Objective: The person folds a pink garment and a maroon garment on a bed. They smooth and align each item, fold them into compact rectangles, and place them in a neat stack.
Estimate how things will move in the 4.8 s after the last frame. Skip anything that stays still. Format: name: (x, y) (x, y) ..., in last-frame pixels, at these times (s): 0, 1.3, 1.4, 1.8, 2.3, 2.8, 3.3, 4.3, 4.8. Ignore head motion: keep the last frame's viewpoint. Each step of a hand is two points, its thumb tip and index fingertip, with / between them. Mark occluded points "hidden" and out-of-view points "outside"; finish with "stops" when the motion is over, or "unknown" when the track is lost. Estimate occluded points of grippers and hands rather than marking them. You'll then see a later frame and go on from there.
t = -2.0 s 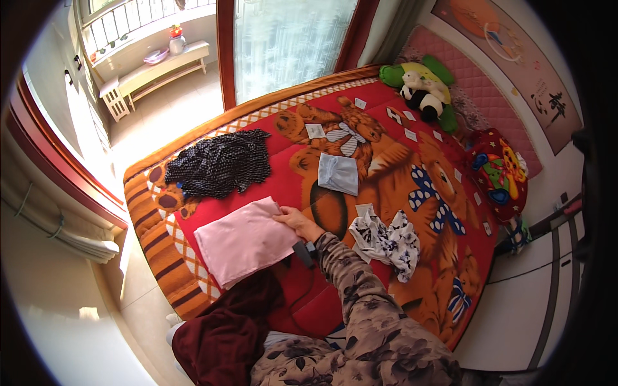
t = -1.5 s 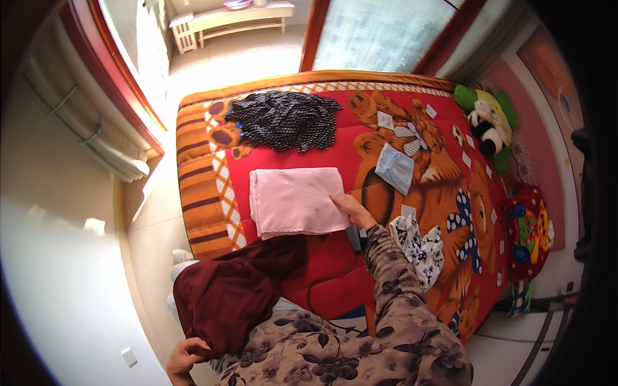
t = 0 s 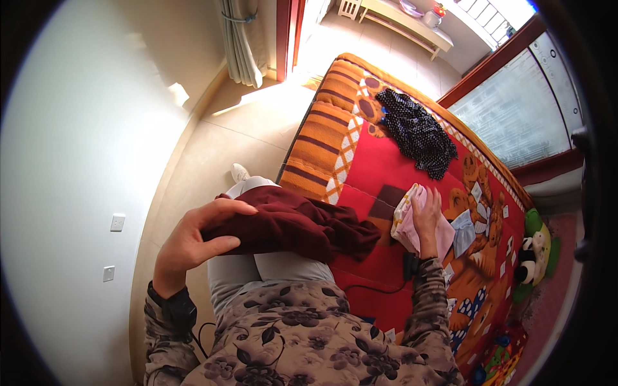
maroon shirt: (290, 225) (365, 110) (373, 91) (365, 28) (218, 14) (153, 39) (193, 8) (350, 169) (348, 170)
left hand: (237, 245)/(253, 212) (254, 65)/(249, 63) (278, 38)/(275, 37) outside (81, 16)/(74, 23) unknown
right hand: (410, 200)/(424, 187) (504, 67)/(493, 52) (526, 63)/(518, 49) (519, 34)/(510, 24) outside outside unknown

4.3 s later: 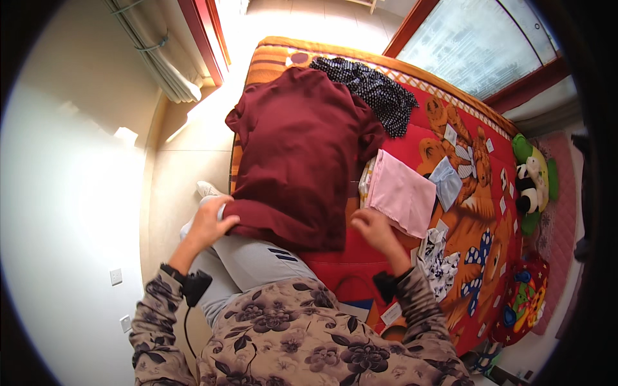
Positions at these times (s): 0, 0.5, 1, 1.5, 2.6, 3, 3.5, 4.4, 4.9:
maroon shirt: (297, 157) (299, 158) (297, 159) (293, 172) (268, 169) (259, 168) (272, 167) (289, 154) (275, 214)
left hand: (235, 217)/(230, 199) (232, 229)/(231, 221) (217, 224)/(217, 217) (184, 240)/(187, 232) (239, 238)/(236, 232) (249, 237)/(244, 226) (232, 235)/(230, 229) (211, 248)/(212, 240) (231, 284)/(233, 277)
right hand: (355, 219)/(356, 214) (339, 209)/(345, 205) (338, 243)/(343, 234) (382, 246)/(381, 238) (271, 230)/(274, 214) (256, 235)/(257, 218) (325, 176)/(331, 169) (470, 146)/(472, 144) (340, 159)/(340, 154)

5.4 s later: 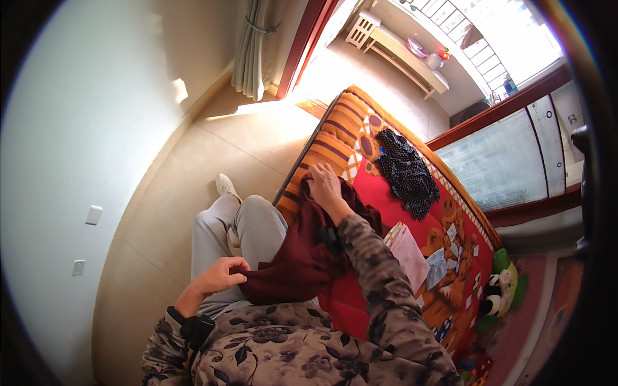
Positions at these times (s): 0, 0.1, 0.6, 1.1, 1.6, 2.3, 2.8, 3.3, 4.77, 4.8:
maroon shirt: (307, 244) (305, 244) (306, 245) (316, 252) (319, 252) (323, 251) (321, 254) (322, 254) (316, 256) (316, 257)
left hand: (246, 279)/(248, 276) (243, 278)/(245, 274) (248, 256)/(246, 250) (313, 219)/(310, 211) (309, 232)/(311, 225) (309, 212)/(308, 215) (307, 230)/(308, 222) (323, 227)/(322, 221) (312, 213)/(316, 216) (312, 212)/(315, 215)
right hand: (312, 182)/(310, 175) (323, 194)/(323, 186) (323, 204)/(330, 200) (328, 212)/(332, 217) (329, 217)/(326, 221) (318, 217)/(323, 214) (326, 222)/(330, 221) (335, 228)/(335, 225) (330, 233)/(338, 225) (326, 235)/(335, 226)

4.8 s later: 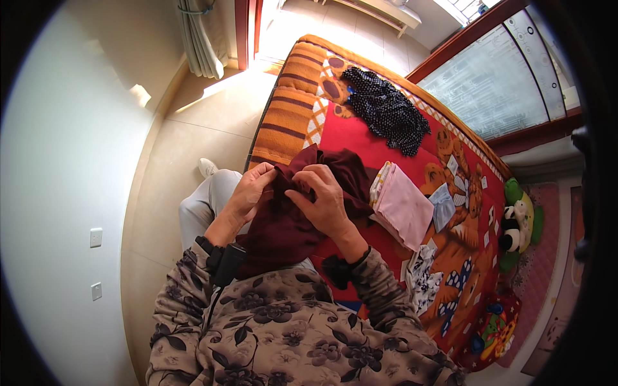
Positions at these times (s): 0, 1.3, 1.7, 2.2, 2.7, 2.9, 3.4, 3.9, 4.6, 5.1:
maroon shirt: (290, 217) (293, 216) (292, 219) (298, 205) (293, 210) (293, 209) (320, 208) (319, 209) (319, 211) (309, 218)
left hand: (275, 171)/(279, 173) (281, 187)/(276, 176) (279, 191)/(273, 183) (258, 168)/(254, 171) (242, 164)/(240, 164) (243, 165)/(241, 164) (321, 175)/(321, 166) (317, 181)/(316, 173) (317, 187)/(315, 178) (314, 190)/(317, 179)
right hand: (294, 192)/(301, 180) (290, 186)/(290, 175) (294, 192)/(287, 187) (311, 145)/(308, 137) (296, 163)/(304, 155) (294, 165)/(300, 160) (331, 182)/(331, 179) (328, 186)/(331, 185) (325, 186)/(329, 184) (325, 190)/(320, 171)

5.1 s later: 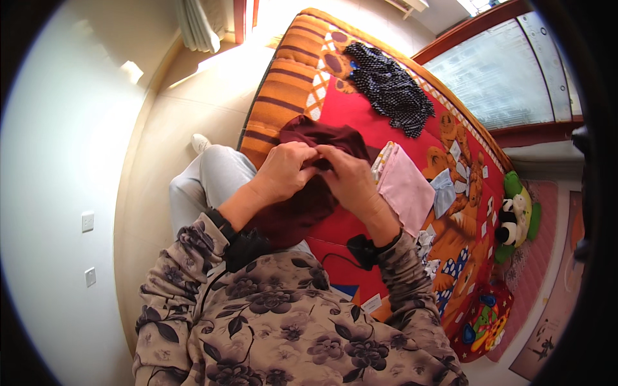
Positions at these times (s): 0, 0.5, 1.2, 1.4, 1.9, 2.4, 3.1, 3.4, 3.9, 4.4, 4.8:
maroon shirt: (306, 198) (299, 195) (304, 193) (307, 198) (306, 200) (311, 200) (292, 194) (299, 198) (312, 187) (298, 192) (294, 176)
left hand: (313, 168)/(316, 156) (224, 230)/(221, 218) (238, 271)/(243, 264) (233, 277)/(239, 270) (228, 263)/(233, 256) (236, 261)/(240, 257) (200, 297)/(206, 289) (220, 246)/(221, 240) (255, 156)/(256, 155) (220, 218)/(224, 212) (225, 225)/(229, 218)
right hand: (324, 169)/(320, 148) (367, 160)/(367, 149) (391, 158)/(391, 150) (409, 154)/(409, 148) (424, 158)/(425, 151) (441, 160)/(443, 155) (451, 153)/(451, 148) (423, 177)/(423, 173) (408, 181)/(408, 178) (342, 183)/(340, 167) (258, 202)/(262, 196)

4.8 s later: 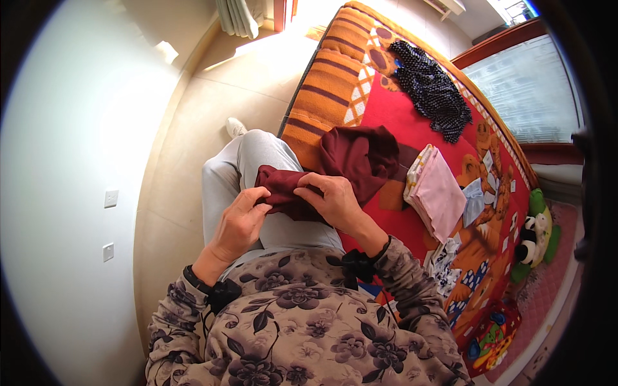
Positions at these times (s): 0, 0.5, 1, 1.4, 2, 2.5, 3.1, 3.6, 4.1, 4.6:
maroon shirt: (338, 169) (338, 168) (341, 167) (343, 166) (343, 167) (315, 169) (245, 6) (110, 136) (70, 127) (77, 161)
left hand: (263, 212)/(268, 205) (272, 215)/(279, 208) (275, 205)/(278, 197) (278, 196)/(281, 175) (279, 197)/(284, 176) (234, 142)/(238, 130) unknown
right hand: (299, 192)/(303, 186) (289, 192)/(293, 178) (292, 186)/(295, 178) (292, 189)/(290, 180) (292, 190)/(288, 183) (366, 132)/(372, 132) (442, 66)/(454, 61) (364, 123)/(352, 105) (304, 120)/(300, 109) (322, 132)/(315, 123)

